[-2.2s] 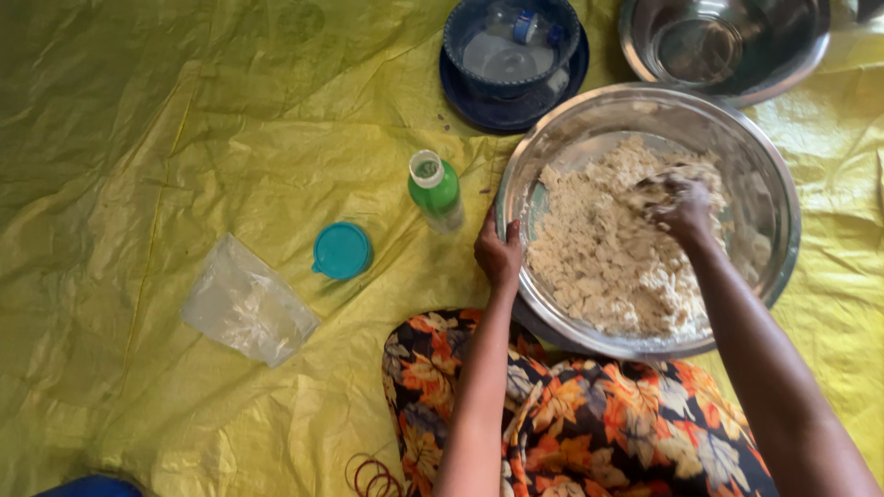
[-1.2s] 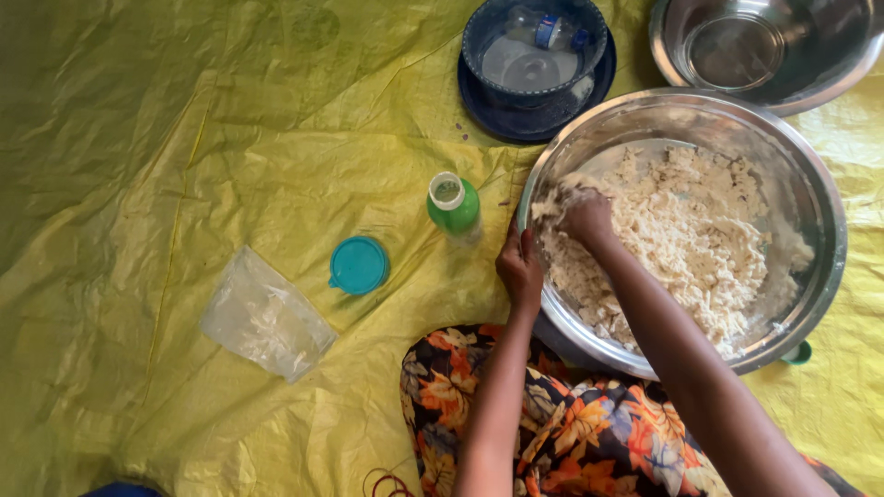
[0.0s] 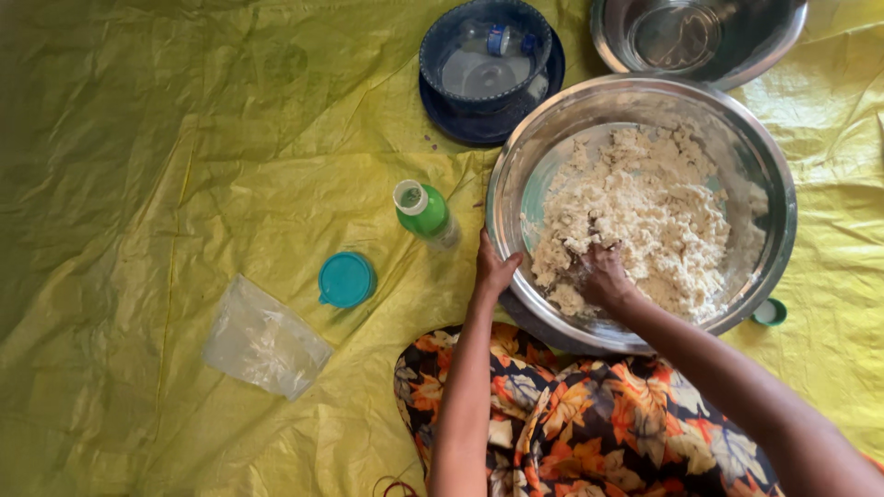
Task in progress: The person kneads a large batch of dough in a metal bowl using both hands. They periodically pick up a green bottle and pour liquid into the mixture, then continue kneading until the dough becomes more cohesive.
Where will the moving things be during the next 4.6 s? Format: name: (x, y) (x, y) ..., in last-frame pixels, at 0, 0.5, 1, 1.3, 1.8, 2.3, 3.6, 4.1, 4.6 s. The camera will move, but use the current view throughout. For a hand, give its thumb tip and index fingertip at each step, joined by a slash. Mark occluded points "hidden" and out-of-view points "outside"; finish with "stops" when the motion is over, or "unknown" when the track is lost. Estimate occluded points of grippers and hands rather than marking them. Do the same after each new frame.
crumbly dough: (635, 228) (622, 218) (622, 211) (632, 206) (625, 222) (620, 218) (617, 219) (605, 221) (618, 223)
left hand: (521, 253)/(487, 222) (516, 260)/(477, 241) (519, 253)/(485, 239) (523, 252)/(487, 236) (522, 253)/(489, 242) (519, 255)/(484, 243) (521, 246)/(492, 241) (516, 250)/(502, 244) (520, 243)/(505, 248)
right hand: (574, 278)/(563, 263) (573, 200)/(563, 187) (615, 204)/(619, 195) (599, 222)/(597, 217) (643, 203)/(639, 183) (651, 197)/(689, 166) (580, 219)/(567, 195) (602, 165)/(603, 153) (630, 159)/(632, 152)

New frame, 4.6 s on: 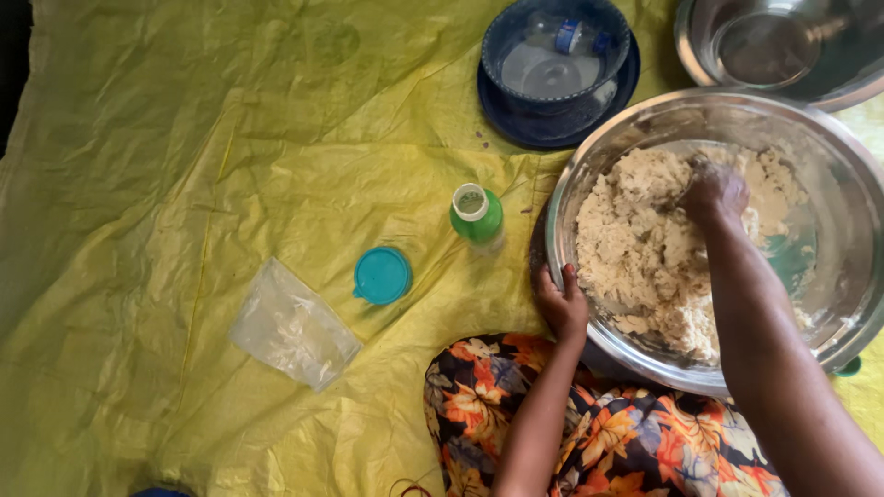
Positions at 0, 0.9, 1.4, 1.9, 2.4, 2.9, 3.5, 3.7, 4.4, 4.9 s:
crumbly dough: (670, 248) (682, 239) (686, 243) (685, 245) (671, 245) (671, 233) (673, 229) (674, 229) (675, 219) (705, 239)
large steel mixing bowl: (718, 243) (738, 266) (744, 269) (742, 269) (730, 273) (737, 267) (742, 253) stops
right hand: (693, 182)/(695, 174) (743, 272)/(750, 239) (759, 278)/(759, 245) (719, 229)/(737, 221) (721, 235)/(742, 202) (718, 298)/(730, 298) (630, 280)/(630, 251) (635, 267)/(634, 237) (691, 196)/(690, 190) (686, 259)/(700, 211)

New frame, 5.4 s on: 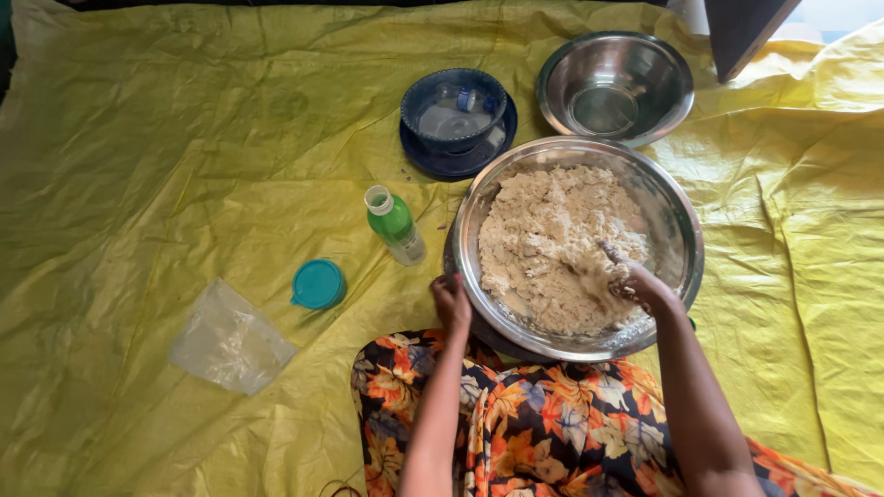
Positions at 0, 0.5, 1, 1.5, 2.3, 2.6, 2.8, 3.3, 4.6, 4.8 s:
green and white plastic bottle: (394, 225) (394, 225) (409, 221) (514, 237) (543, 237) (543, 234) (542, 233) (542, 226) (392, 236) (396, 240)
crumbly dough: (562, 248) (566, 247) (559, 247) (566, 251) (566, 251) (566, 251) (566, 251) (566, 251) (540, 250) (547, 253)
left hand: (457, 272)/(445, 277) (428, 248)/(362, 247) (433, 228)/(387, 203) (529, 253)/(535, 205) (552, 232)/(582, 217) (555, 232)/(581, 217) (556, 228)/(582, 217) (557, 225)/(583, 212) (423, 239)/(373, 226) (428, 242)/(374, 231)
right hand: (613, 273)/(607, 262) (615, 266)/(617, 239) (611, 251)/(613, 244) (621, 237)/(602, 243) (623, 241)/(607, 247) (620, 241)/(606, 247) (619, 243)/(605, 248) (614, 242)/(604, 247) (626, 308)/(629, 306) (641, 231)/(652, 229)

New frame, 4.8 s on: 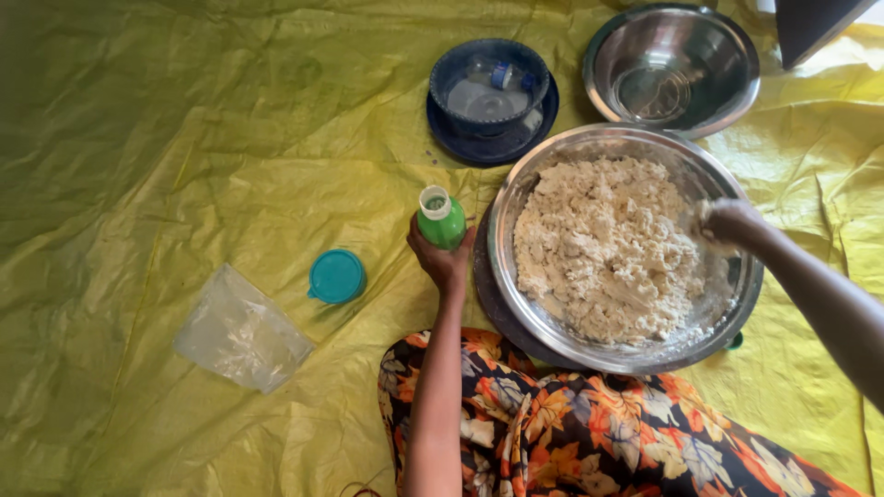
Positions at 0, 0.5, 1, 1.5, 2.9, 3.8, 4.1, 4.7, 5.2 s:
crumbly dough: (608, 248) (606, 241) (597, 224) (592, 246) (602, 247) (609, 255) (601, 248) (604, 261) (621, 263)
left hand: (473, 227)/(414, 213) (518, 257)/(484, 262) (511, 247)/(495, 244) (508, 246)/(493, 247) (514, 260)/(490, 242) (523, 257)/(496, 241) (523, 254)/(493, 241) (499, 248)/(494, 244) (505, 245)/(500, 244)
right hand: (693, 223)/(704, 220) (618, 172)/(634, 165) (652, 194)/(651, 163) (594, 207)/(579, 194) (591, 236)/(573, 227) (602, 258)/(603, 247) (625, 204)/(636, 184) (530, 206)/(550, 193) (556, 292)/(528, 270)

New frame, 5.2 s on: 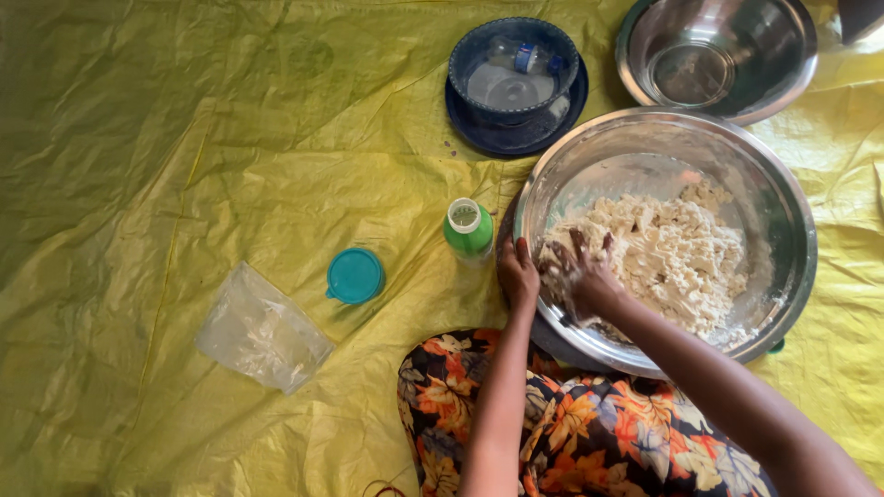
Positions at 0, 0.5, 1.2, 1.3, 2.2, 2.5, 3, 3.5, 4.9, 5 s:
crumbly dough: (649, 266) (642, 267) (639, 260) (639, 261) (636, 263) (624, 265) (627, 273) (645, 264) (633, 243) (631, 245)
large steel mixing bowl: (666, 243) (662, 240) (664, 241) (662, 243) (658, 239) (658, 237) (656, 241) (658, 239) (650, 215) (650, 214)
left hand: (521, 237)/(515, 234) (525, 246)/(520, 249) (518, 241)/(517, 247) (521, 239)/(514, 243) (519, 240)/(511, 245) (519, 242)/(514, 247) (515, 244)/(511, 250) (526, 236)/(503, 234) (539, 255)/(515, 242) (537, 253)/(516, 241)
right hand: (573, 282)/(543, 259) (566, 263)/(540, 239) (567, 258)/(554, 239) (579, 278)/(559, 249) (706, 239)/(704, 214) (670, 196)/(677, 167) (557, 233)/(547, 208) (559, 288)/(550, 257) (596, 191)/(610, 188) (592, 202)/(604, 195)

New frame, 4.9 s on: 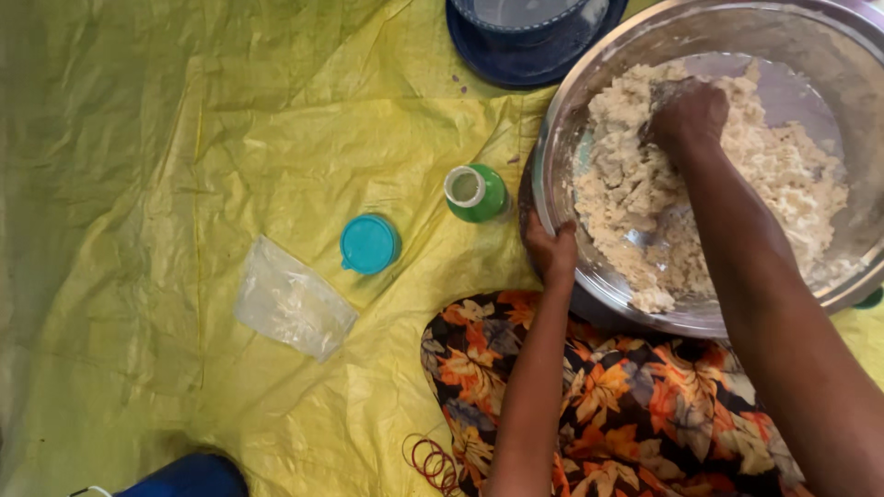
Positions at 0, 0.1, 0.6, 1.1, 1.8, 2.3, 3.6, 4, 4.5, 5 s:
crumbly dough: (698, 186) (695, 189) (709, 186) (693, 201) (677, 194) (715, 200) (702, 205) (705, 210) (704, 213) (701, 204)
large steel mixing bowl: (718, 166) (717, 168) (746, 174) (737, 177) (712, 172) (737, 178) (727, 181) (728, 191) stops
left hand: (573, 221)/(546, 206) (570, 222)/(546, 207) (574, 221)/(550, 207) (572, 220)/(542, 207) (568, 221)/(533, 211) (541, 209)/(555, 227) (556, 214)/(544, 221) (557, 213)/(533, 212) stops
right hand: (653, 124)/(672, 118) (647, 138)/(664, 126) (685, 256)/(686, 226) (738, 198)/(738, 195) (697, 47)/(688, 60) (584, 209)/(597, 201) (594, 194)/(593, 194) (636, 274)/(616, 256) (729, 221)/(719, 204) (693, 225)/(690, 191)

